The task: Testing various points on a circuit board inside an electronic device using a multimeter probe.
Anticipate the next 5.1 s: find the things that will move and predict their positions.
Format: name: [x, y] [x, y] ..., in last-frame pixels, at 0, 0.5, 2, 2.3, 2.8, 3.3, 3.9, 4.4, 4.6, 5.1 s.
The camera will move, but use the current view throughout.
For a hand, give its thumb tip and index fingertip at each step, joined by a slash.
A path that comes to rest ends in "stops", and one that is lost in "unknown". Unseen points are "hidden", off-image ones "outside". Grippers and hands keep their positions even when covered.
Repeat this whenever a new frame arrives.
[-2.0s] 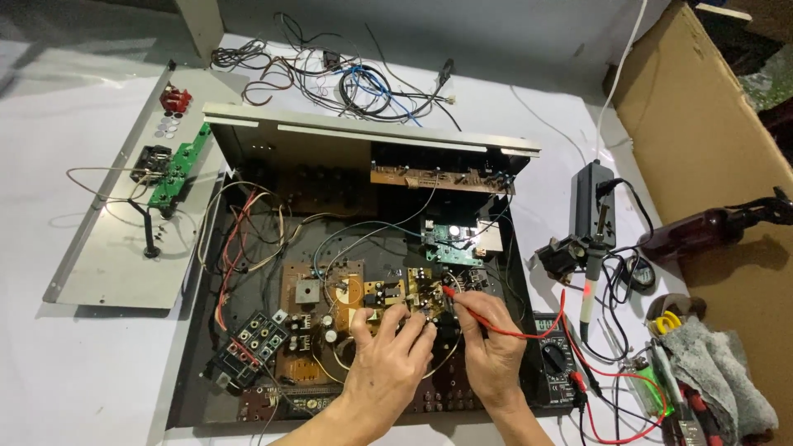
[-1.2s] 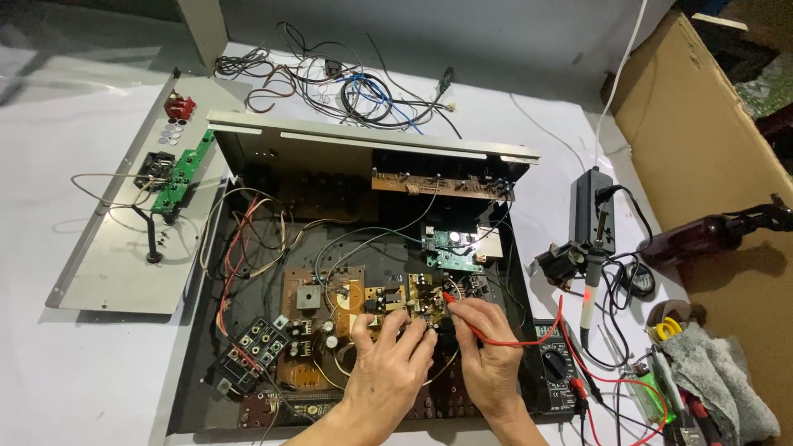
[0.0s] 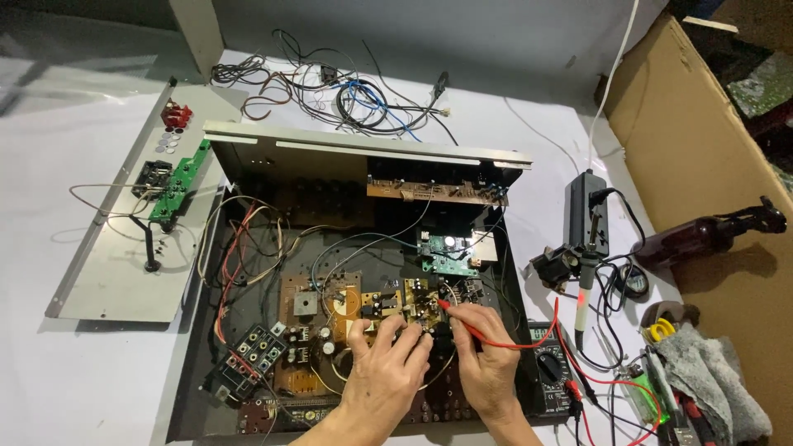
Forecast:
red multimeter probe: [462, 321] [473, 316] [477, 319] [477, 314] [467, 315] [466, 314] [461, 316] [454, 321] [458, 318] [468, 318]
left hand: [421, 357]/[425, 337] [420, 372]/[425, 336] [423, 381]/[426, 334] [423, 383]/[424, 335] [422, 381]/[424, 335] [424, 379]/[424, 335] [422, 381]/[424, 335] [417, 377]/[424, 337] [420, 378]/[424, 336] [421, 382]/[424, 336]
right hand: [457, 321]/[449, 311] [472, 316]/[466, 311] [475, 316]/[470, 313] [473, 315]/[467, 309] [461, 313]/[455, 307] [457, 313]/[452, 306] [451, 316]/[449, 307] [448, 323]/[440, 313] [451, 320]/[447, 307] [463, 317]/[456, 309]

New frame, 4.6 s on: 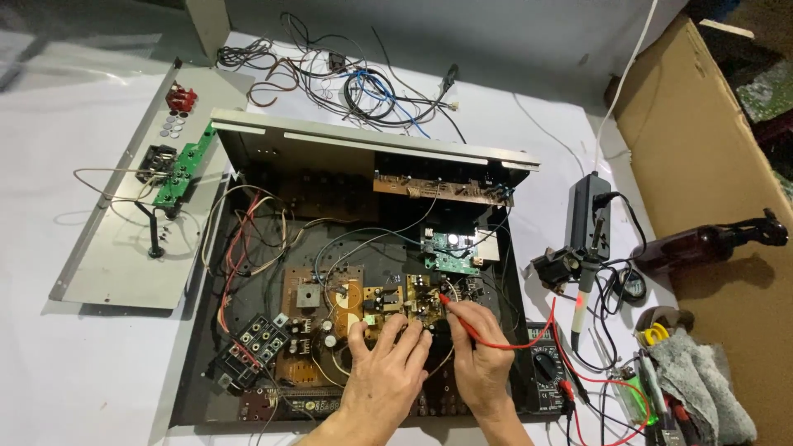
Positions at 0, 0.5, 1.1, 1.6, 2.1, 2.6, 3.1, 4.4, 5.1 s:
right hand: [453, 319]/[450, 306] [464, 317]/[458, 309] [474, 315]/[466, 308] [466, 314]/[456, 318] [464, 316]/[457, 318] [465, 317]/[457, 319] [466, 318]/[459, 318] [464, 317]/[457, 317] [452, 320]/[446, 319]

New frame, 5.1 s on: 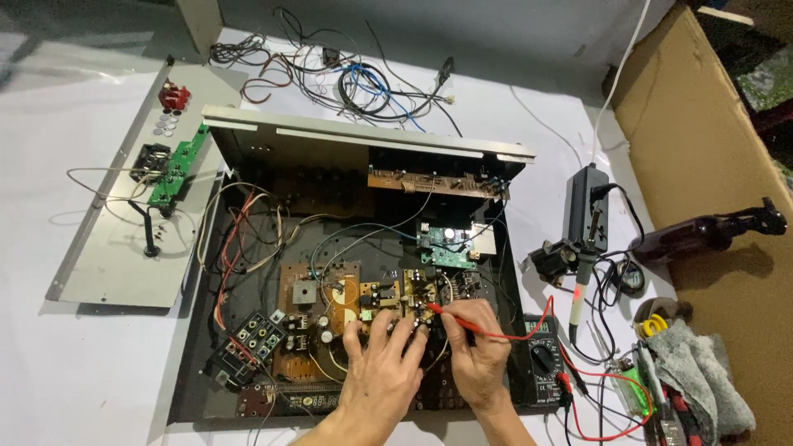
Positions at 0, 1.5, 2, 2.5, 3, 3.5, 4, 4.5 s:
left hand: [412, 367]/[421, 327] [422, 384]/[420, 330] stops

